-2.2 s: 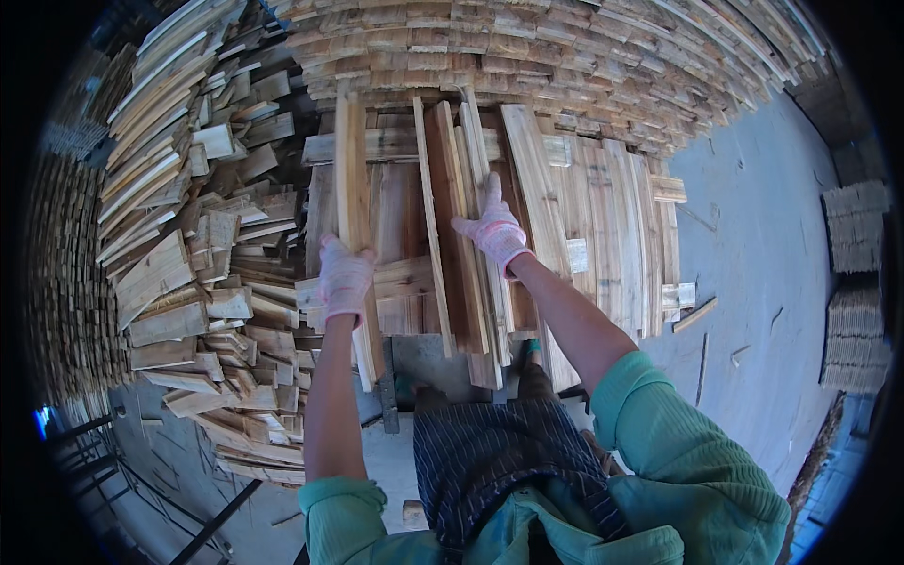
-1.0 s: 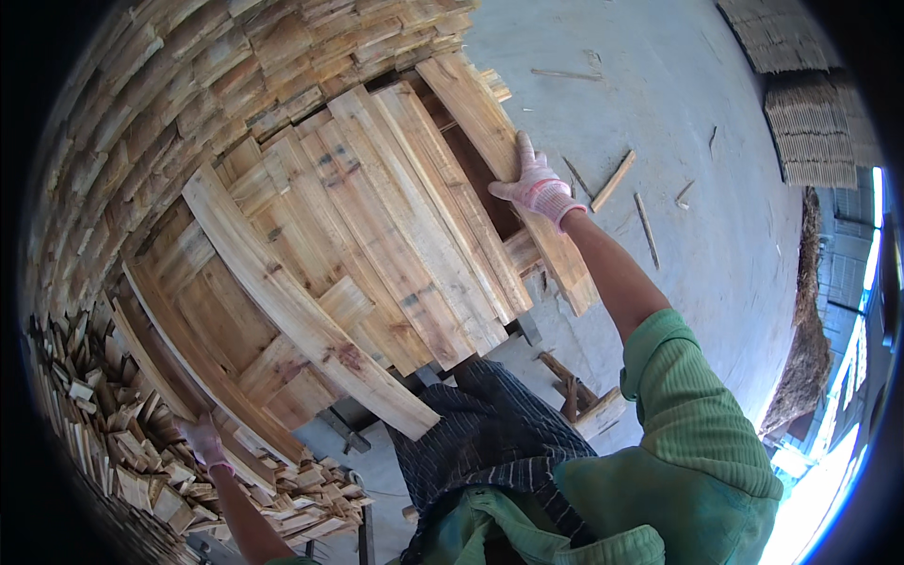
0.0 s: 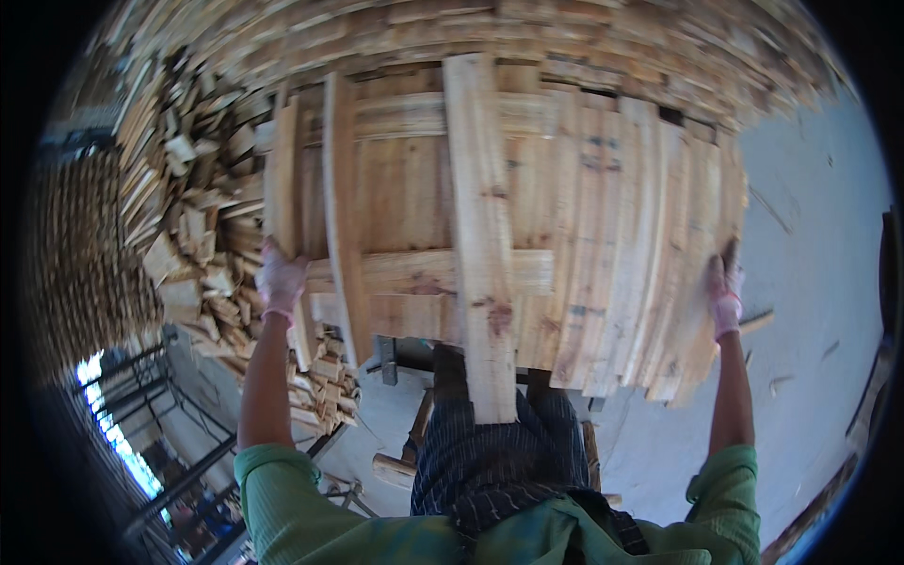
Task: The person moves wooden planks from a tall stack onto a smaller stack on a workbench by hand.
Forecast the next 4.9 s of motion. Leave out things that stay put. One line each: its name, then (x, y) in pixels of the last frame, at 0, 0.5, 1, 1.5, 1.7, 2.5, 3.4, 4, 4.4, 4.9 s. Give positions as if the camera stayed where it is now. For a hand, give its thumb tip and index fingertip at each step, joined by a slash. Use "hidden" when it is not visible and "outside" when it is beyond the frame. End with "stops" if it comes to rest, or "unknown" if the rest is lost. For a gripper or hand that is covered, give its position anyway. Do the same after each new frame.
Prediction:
long pale plank with red knot: (483, 233) (498, 230) (505, 198) (620, 162) (630, 167) (619, 157) (611, 152) stops
bunch of brown planks: (718, 261) (732, 279) stops
tan wooden planks: (287, 226) (299, 217) (292, 213) (419, 201) (454, 197) (561, 423) (583, 388) (588, 407) (593, 382) (619, 342)
left hand: (300, 255)/(273, 235) (296, 236)/(280, 215) (307, 251)/(276, 219) (436, 271)/(389, 220) (472, 225)/(422, 200) (549, 419)/(558, 411) (576, 384)/(580, 373) (570, 401)/(580, 391) (585, 378)/(596, 370) (582, 379)/(565, 353)
right hand: (717, 259)/(736, 237) (469, 224)/(516, 170) (526, 242)/(499, 179) (602, 189)/(566, 154) (597, 192)/(564, 157) (580, 188)/(554, 147) (704, 362)/(702, 362) (693, 431)/(694, 432) (737, 396)/(758, 384) (650, 367)/(638, 336)

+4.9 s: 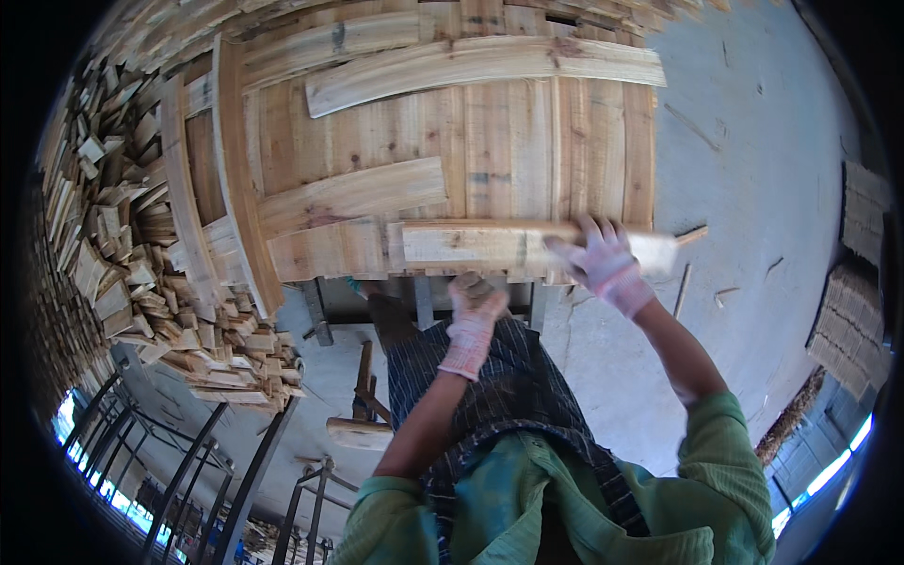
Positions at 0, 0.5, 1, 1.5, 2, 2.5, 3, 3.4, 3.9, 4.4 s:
tan wooden planks: (530, 247) (523, 248) (559, 211) hidden hidden hidden hidden hidden hidden hidden
narrow tan plank: (240, 177) (240, 177) (228, 157) (186, 190) (199, 209) (182, 196) stops
bundle of wooden planks: hidden hidden hidden hidden (126, 299) (126, 299) (153, 343) (163, 346) (179, 352) (195, 339)
left hand: (500, 294)/(476, 272) (459, 312)/(439, 282) (272, 224)/(245, 210) (241, 270)/(200, 248) (225, 277)/(199, 252) (212, 366)/(209, 370) (182, 359)/(203, 362) (191, 368)/(207, 354) (222, 375)/(244, 371) (211, 376)/(225, 356)
right hand: (571, 269)/(548, 236) (556, 276)/(540, 245) (449, 249)/(441, 215) (186, 182)/(200, 126) (192, 169)/(205, 120) (172, 328)/(164, 316) (169, 345)/(146, 329) (159, 353)/(140, 326) (193, 353)/(171, 328) (195, 307)/(207, 290)

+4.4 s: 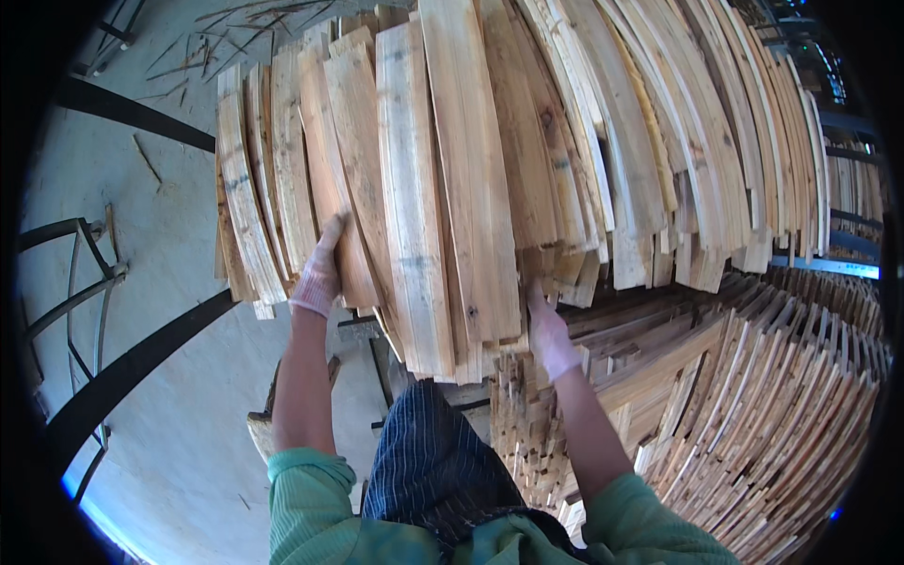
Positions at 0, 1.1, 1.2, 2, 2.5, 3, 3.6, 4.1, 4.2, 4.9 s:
bundle of wooden planks: (417, 198) (433, 210) (425, 224) (432, 309) (574, 387) (620, 507) (602, 499) (612, 525) stops
reddish wooden plank: hidden hidden hidden hidden hidden hidden (614, 473) (615, 410) stops
pale knotted plank: hidden hidden hidden hidden hidden hidden hidden (628, 435) (632, 430) (651, 418)
wide pale plank: hidden hidden hidden hidden hidden hidden hidden hidden (653, 497) (637, 458)
left hand: (332, 218)/(350, 220) (362, 274)/(385, 267) (343, 282)/(376, 272) (349, 366)/(373, 352) (428, 463)/(435, 419) (601, 528)/(588, 508) (614, 510)/(620, 473) (619, 440)/(639, 393) (623, 432)/(641, 386) (645, 422)/(669, 391)
right hand: (524, 288)/(523, 286) (515, 284)/(528, 265) (514, 282)/(520, 253) (503, 323)/(486, 311) (611, 459)/(594, 404) (608, 547)/(596, 523) (592, 520)/(601, 522) (595, 545)/(605, 535) (611, 520)/(618, 509) (621, 461)/(642, 456)

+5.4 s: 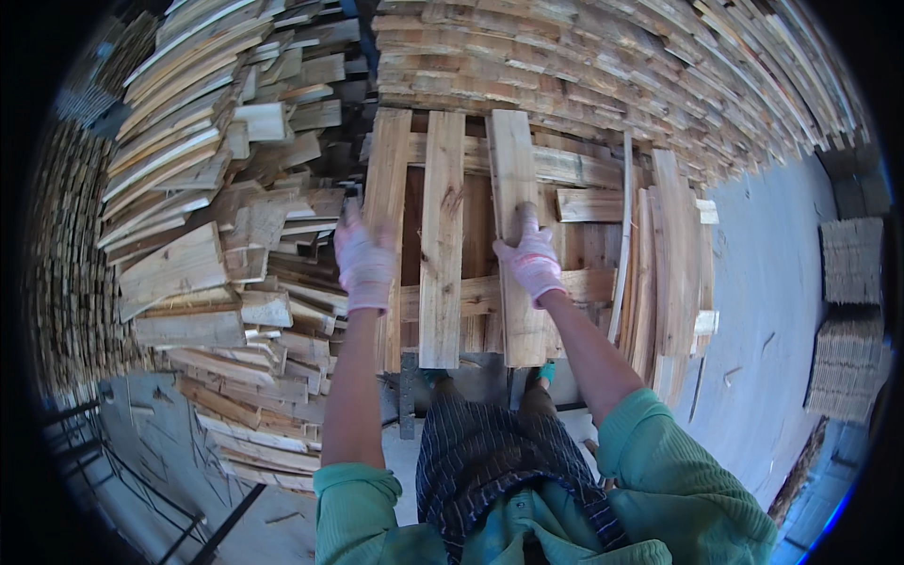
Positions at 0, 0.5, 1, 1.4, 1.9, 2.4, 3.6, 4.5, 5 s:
pale knotted plank: (445, 233) (421, 224) (415, 242) stops
wide pale plank: (518, 240) (567, 247) (655, 249) (619, 248) (493, 235) (475, 236) stops
golden wooden plank: (623, 240) (623, 240) (595, 243) (521, 234) hidden hidden (399, 243) (420, 262) (421, 258)
whitish wooden plank: hidden hidden hidden (680, 264) (680, 264) (683, 257) (663, 250) (518, 251) (519, 243)
left hand: (395, 227)/(359, 205) (423, 243)/(401, 213) (589, 245)/(564, 221) (493, 261)/(481, 231) (352, 261)/(333, 262) (498, 290)/(490, 270) (438, 377)/(391, 361) (425, 302)/(392, 267) (438, 247)/(388, 204)
right hand: (490, 247)/(524, 210) (558, 283)/(583, 240) (657, 268)/(671, 231) (617, 275)/(632, 225) (473, 255)/(502, 219) (648, 315)/(671, 283) (639, 290)/(662, 254) (522, 300)/(531, 275) (556, 358)/(560, 337)

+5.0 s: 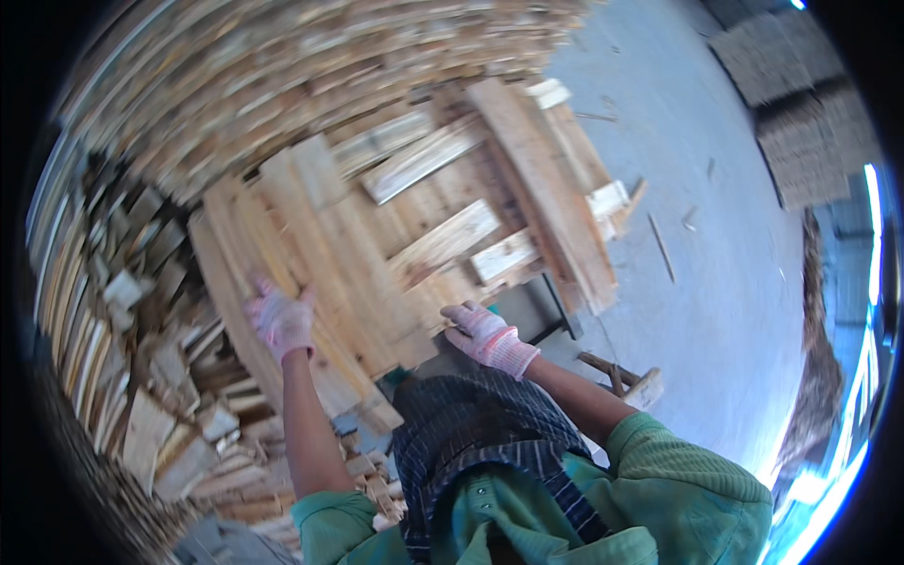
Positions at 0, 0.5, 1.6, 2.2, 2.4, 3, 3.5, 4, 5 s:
bundle of wooden planks: (548, 198) (570, 183) (596, 167) (596, 167) (596, 167) (596, 167) (596, 167) (605, 167) (619, 156)
golden wooden plank: (297, 304) (332, 268) (407, 222) (421, 226) (430, 227) (402, 223) (406, 224) (412, 251) (412, 251)
yellowish wooden plank: hidden (538, 169) (552, 157) (581, 177) (557, 179) (473, 193) (436, 210) (436, 205) (456, 189)
left hand: (304, 288)/(248, 276) (370, 262)/(308, 230) (354, 278)/(310, 264) (455, 232)/(422, 208) (460, 241)/(436, 216) (373, 267)/(331, 259) (411, 248)/(366, 231) (456, 215)/(412, 192) (484, 210)/(454, 176)
right hand: (459, 331)/(457, 309) (544, 224)/(563, 184) (556, 182)/(560, 147) (575, 203)/(585, 158) (550, 211)/(561, 163) (460, 204)/(475, 150) (433, 212)/(446, 173) (554, 198)/(567, 167) (596, 183)/(609, 149)

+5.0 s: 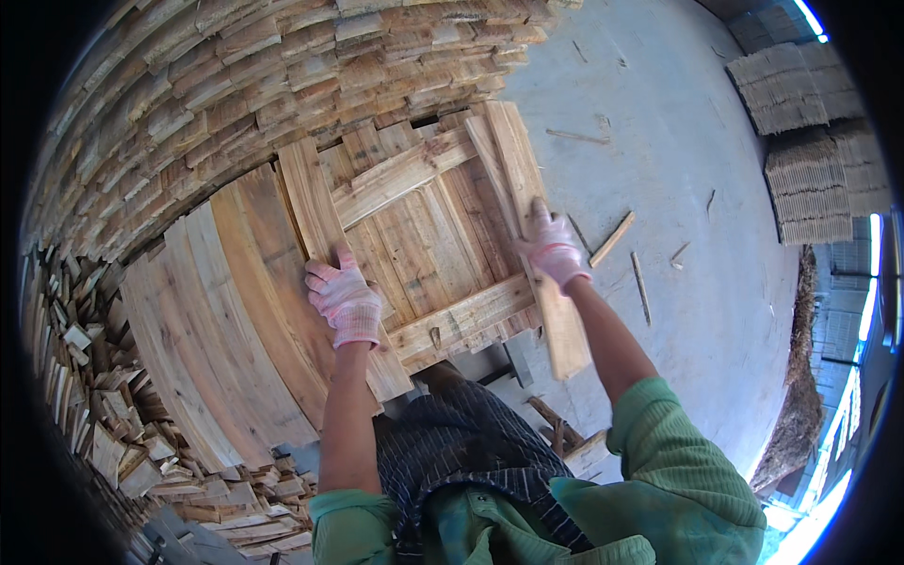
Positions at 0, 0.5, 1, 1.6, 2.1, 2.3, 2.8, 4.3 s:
bundle of wooden planks: (534, 233) (524, 256) (265, 371) (211, 330) (178, 251) (147, 291) (149, 283) (183, 245)
yellowish wooden plank: (336, 261) (368, 285) (252, 417) (270, 463) (254, 458) (253, 464) (249, 502) (216, 439)
left hand: (371, 284)/(333, 247) (372, 304)/(346, 275) (300, 400)/(308, 375) (281, 442)/(291, 428) (286, 433)/(291, 426) (287, 431)/(299, 423) (297, 465)/(307, 457) (266, 458)/(269, 446)
right hand: (523, 246)/(547, 198) (510, 251)/(522, 209) (318, 375)/(282, 307) (266, 323)/(229, 306) (211, 255)/(181, 239) (168, 309)/(144, 299) (157, 353)/(162, 333) (303, 393)/(263, 366)

